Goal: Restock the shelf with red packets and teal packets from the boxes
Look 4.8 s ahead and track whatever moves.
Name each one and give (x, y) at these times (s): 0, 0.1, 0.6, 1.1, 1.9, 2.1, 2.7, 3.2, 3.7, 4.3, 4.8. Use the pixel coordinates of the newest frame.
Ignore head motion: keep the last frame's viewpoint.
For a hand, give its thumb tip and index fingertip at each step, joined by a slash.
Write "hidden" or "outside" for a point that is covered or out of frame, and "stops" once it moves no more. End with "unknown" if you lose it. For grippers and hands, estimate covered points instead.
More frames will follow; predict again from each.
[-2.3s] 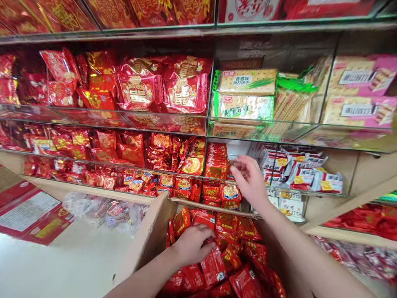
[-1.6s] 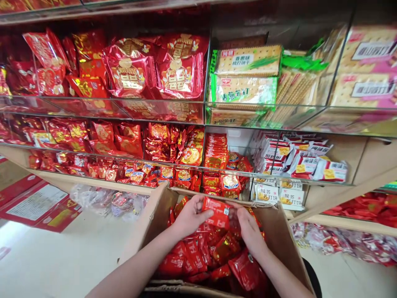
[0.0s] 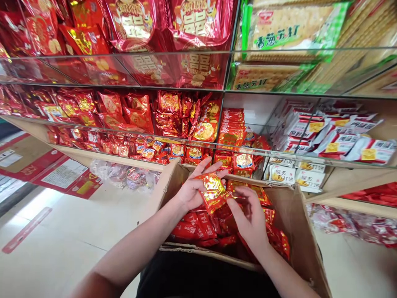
small red and gold packet: (213, 192) (214, 194) (249, 156) (228, 137) stops
small stack of red and gold packets: hidden hidden hidden hidden hidden (234, 198) (238, 202) (248, 199) (232, 207) (229, 192) (259, 172)
left hand: (208, 193)/(213, 160) (212, 195)/(216, 161) (223, 183)/(223, 172) (223, 190)/(222, 188) (223, 209)/(227, 208) (220, 200)/(226, 200) (230, 202)/(230, 185) (225, 193)/(222, 177) (223, 194)/(225, 187) (224, 184)/(222, 182) (237, 152)/(235, 161)
right hand: (229, 202)/(232, 191) (227, 197)/(226, 187) (258, 163)/(260, 155) (233, 134)/(228, 130) (230, 206)/(229, 187) (229, 204)/(232, 188) (241, 200)/(240, 192) (255, 192)/(256, 192) (233, 196)/(227, 187) (241, 181)/(236, 185) (275, 155)/(264, 170)

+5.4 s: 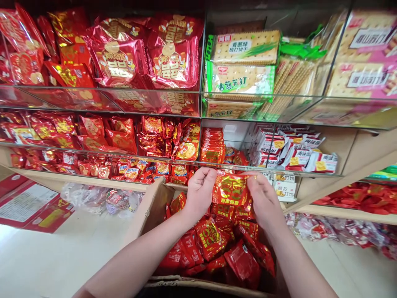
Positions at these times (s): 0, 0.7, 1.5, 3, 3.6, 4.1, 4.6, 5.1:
small stack of red and gold packets: (231, 190) (228, 138) (228, 136) (233, 138) (233, 138) hidden hidden hidden
small red and gold packet: hidden hidden hidden (226, 205) (240, 163) (230, 138) stops
left hand: (216, 172)/(218, 178) (199, 165)/(203, 162) (200, 165)/(205, 162) (214, 187)/(214, 190) (207, 198)/(209, 197) (206, 210)/(214, 201) (209, 213)/(216, 210) (206, 210)/(215, 202)
right hand: (247, 180)/(241, 181) (228, 133)/(231, 130) (226, 139)/(232, 139) (244, 193)/(240, 202) (250, 165)/(252, 161) (233, 137)/(237, 134) (228, 138)/(241, 132) (235, 149)/(237, 143)

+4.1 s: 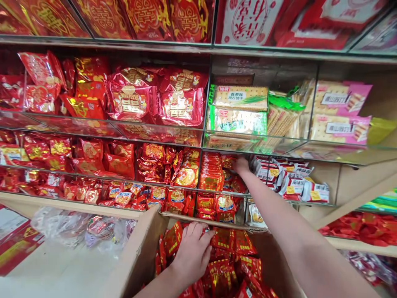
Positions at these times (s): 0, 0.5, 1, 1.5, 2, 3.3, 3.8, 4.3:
open cardboard box of red packets: (211, 261) (211, 261) (211, 261) (214, 291) (222, 292) (213, 246) stops
small red and gold packet: hidden hidden hidden hidden hidden (222, 224) (243, 168) (227, 162)
left hand: (208, 246)/(216, 235) (210, 250)/(218, 246) (208, 247)/(218, 237) (198, 224)/(200, 220) (199, 227)/(201, 221) (210, 212)/(213, 221) (200, 209)/(202, 207) (203, 210)/(205, 210)
right hand: (231, 162)/(235, 159) (227, 163)/(239, 157) (235, 177)/(237, 171) outside/(296, 293) (291, 283)/(293, 262) (234, 213)/(228, 221) (246, 169)/(246, 171) (225, 166)/(233, 161)

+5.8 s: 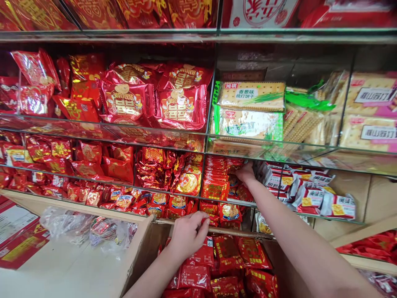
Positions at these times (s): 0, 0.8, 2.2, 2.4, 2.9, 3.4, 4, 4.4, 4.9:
small red and gold packet: hidden (220, 250) (219, 255) (235, 223) (236, 170) (235, 164) (236, 165) (236, 166) (238, 173)
left hand: (206, 221)/(208, 220) (202, 267)/(209, 245) (221, 269)/(219, 243) (210, 263)/(208, 238) (209, 271)/(210, 259) (210, 267)/(211, 264) (210, 264)/(208, 261) (207, 263)/(206, 259) (209, 270)/(209, 264)

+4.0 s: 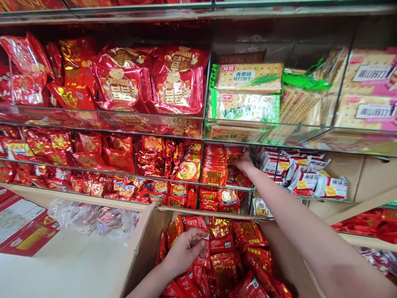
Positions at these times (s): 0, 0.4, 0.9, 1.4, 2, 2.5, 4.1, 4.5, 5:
small red and gold packet: hidden hidden hidden (224, 248) (218, 239) (216, 235) (237, 162) (235, 159) (234, 157)
left hand: (210, 242)/(208, 240) (207, 241)/(206, 239) (209, 247)/(209, 243) (209, 247)/(208, 238) (218, 245)/(218, 237) (204, 246)/(217, 236) (201, 235)/(201, 227) (205, 241)/(206, 237) (206, 242)/(208, 244)
right hand: (228, 162)/(244, 149) (233, 159)/(243, 147) (219, 274)/(205, 242) (224, 250)/(221, 251) (231, 227)/(235, 233) (229, 238)/(221, 225) (248, 166)/(240, 157) unknown

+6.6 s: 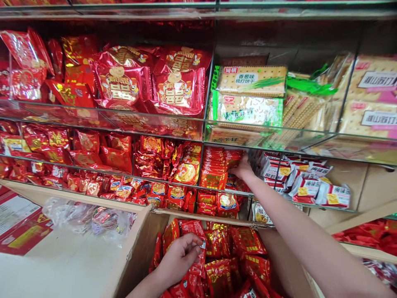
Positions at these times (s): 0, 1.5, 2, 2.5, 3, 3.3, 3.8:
right hand: (228, 171)/(246, 152) (230, 172)/(246, 151) (237, 166)/(243, 149) (212, 287)/(206, 265) (217, 291)/(214, 279) (218, 290)/(214, 278) (216, 275)/(221, 276)

